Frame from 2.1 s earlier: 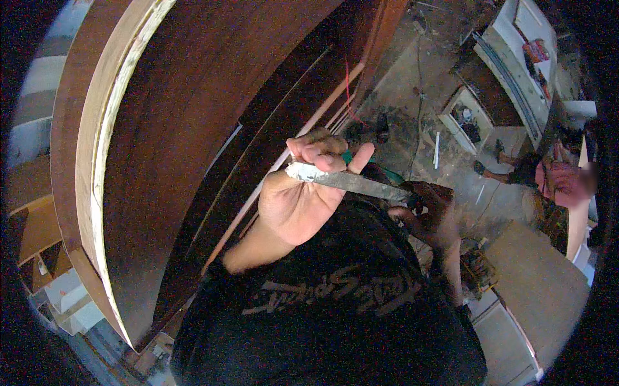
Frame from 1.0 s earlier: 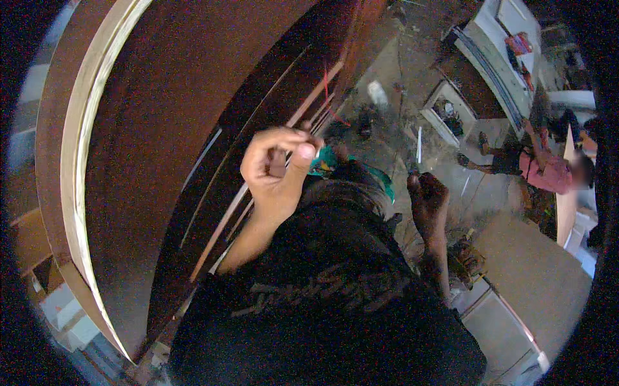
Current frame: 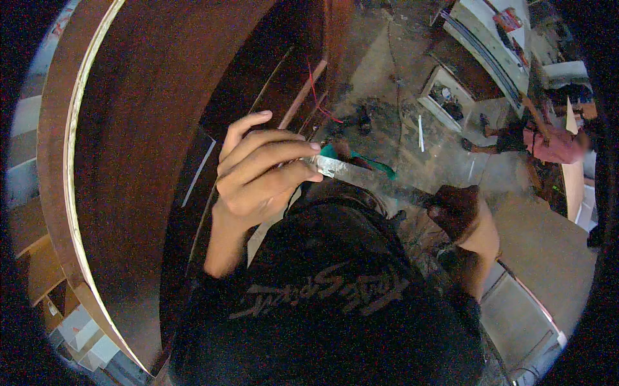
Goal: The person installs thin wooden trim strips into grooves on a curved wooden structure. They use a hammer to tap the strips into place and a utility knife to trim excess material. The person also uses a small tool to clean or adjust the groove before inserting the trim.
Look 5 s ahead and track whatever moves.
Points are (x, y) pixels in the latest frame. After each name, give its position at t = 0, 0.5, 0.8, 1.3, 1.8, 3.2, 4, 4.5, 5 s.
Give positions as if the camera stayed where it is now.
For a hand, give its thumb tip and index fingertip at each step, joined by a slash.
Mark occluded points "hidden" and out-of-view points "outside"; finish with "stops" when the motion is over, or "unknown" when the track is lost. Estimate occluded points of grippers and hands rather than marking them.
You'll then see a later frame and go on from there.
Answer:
flat metal file with red handle: (385, 186) (416, 167) (415, 170) (409, 191) (377, 177) (395, 169) (371, 186) (368, 178) (359, 201)
left hand: (309, 174)/(308, 168) (316, 154)/(333, 146) (318, 164)/(342, 152) (323, 198)/(333, 185) (270, 137)/(281, 134) (290, 143)/(297, 132) (277, 177)/(285, 129) (259, 158)/(270, 134) (325, 154)/(321, 140)
right hand: (427, 213)/(441, 211) (470, 192)/(482, 188) (464, 194)/(474, 188) (464, 203)/(454, 193) (435, 207)/(440, 208) (443, 190)/(452, 183) (416, 195)/(422, 186) (418, 194)/(427, 188) (410, 215)/(421, 204)

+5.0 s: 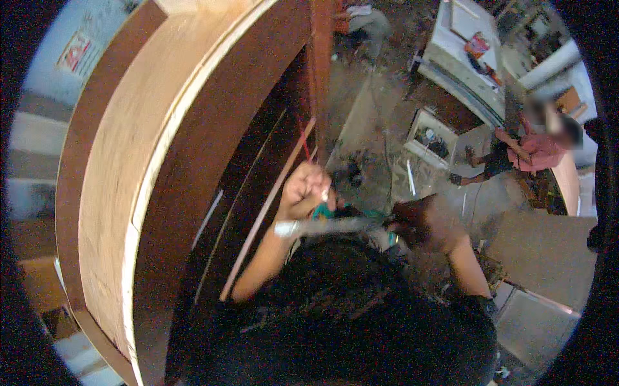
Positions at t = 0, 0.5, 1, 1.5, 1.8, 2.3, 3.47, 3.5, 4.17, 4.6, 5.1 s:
flat metal file with red handle: (348, 225) (349, 245) (364, 252) (364, 261) (364, 264) (365, 287) (377, 256) (377, 255) (375, 240) (365, 242) (361, 241)
left hand: (318, 186)/(315, 177) (334, 245)/(323, 217) (310, 256)/(301, 251) (313, 242)/(301, 245) (312, 245)/(303, 247) (305, 274)/(304, 276) (278, 256)/(256, 251) (281, 252)/(258, 248) (336, 230)/(332, 212) (306, 234)/(306, 215) (304, 233)/(308, 216)
right hand: (391, 230)/(400, 221) (391, 256)/(406, 249) (409, 262)/(422, 258) (402, 284)/(403, 281) (404, 285)/(398, 281) (413, 308)/(403, 301) (437, 276)/(454, 282) (436, 274)/(453, 282) (414, 271)/(423, 264) (401, 265)/(417, 259) (393, 259)/(401, 255)

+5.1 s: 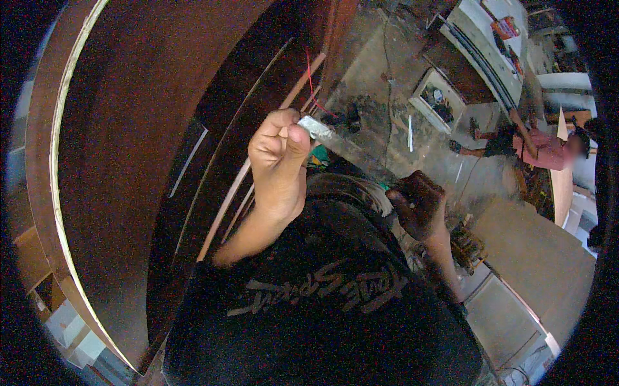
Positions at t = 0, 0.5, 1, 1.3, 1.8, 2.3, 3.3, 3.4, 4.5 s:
flat metal file with red handle: (360, 160) (343, 149) (374, 132) (375, 138) (377, 168) (376, 159) (372, 177) (369, 185) (385, 238)
left hand: (295, 131)/(302, 116) (276, 106)/(292, 101) (315, 132)/(303, 137) (342, 159)/(326, 154) (353, 178)/(357, 163) (342, 159)/(333, 153) (333, 168)/(344, 157) (326, 168)/(343, 157) (335, 226)/(338, 207)
right hand: (390, 192)/(399, 191) (371, 178)/(378, 178) (386, 163)/(391, 172) (391, 177)/(395, 181) (397, 201)/(400, 200) (398, 192)/(403, 192) (397, 202)/(407, 201) (395, 210)/(408, 208) (422, 279)/(418, 255)

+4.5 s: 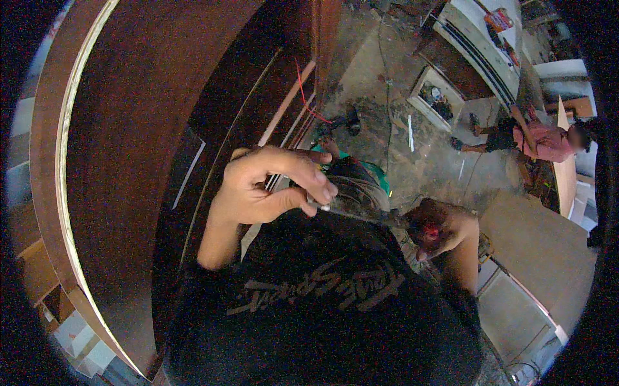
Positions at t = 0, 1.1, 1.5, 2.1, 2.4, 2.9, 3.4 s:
flat metal file with red handle: (372, 218) (366, 241) (366, 221) (369, 251) (354, 255) stops
left hand: (315, 201)/(315, 179) (306, 240)/(314, 226) (302, 214)/(298, 200) (303, 249)/(309, 236) (294, 261)/(312, 244) (292, 267)/(306, 249) (293, 262)/(305, 245)
right hand: (418, 265)/(413, 240) (429, 272)/(410, 251) (424, 267)/(396, 235) (426, 268)/(401, 254) (408, 270)/(377, 248) (403, 269)/(376, 252) (398, 264)/(376, 254)

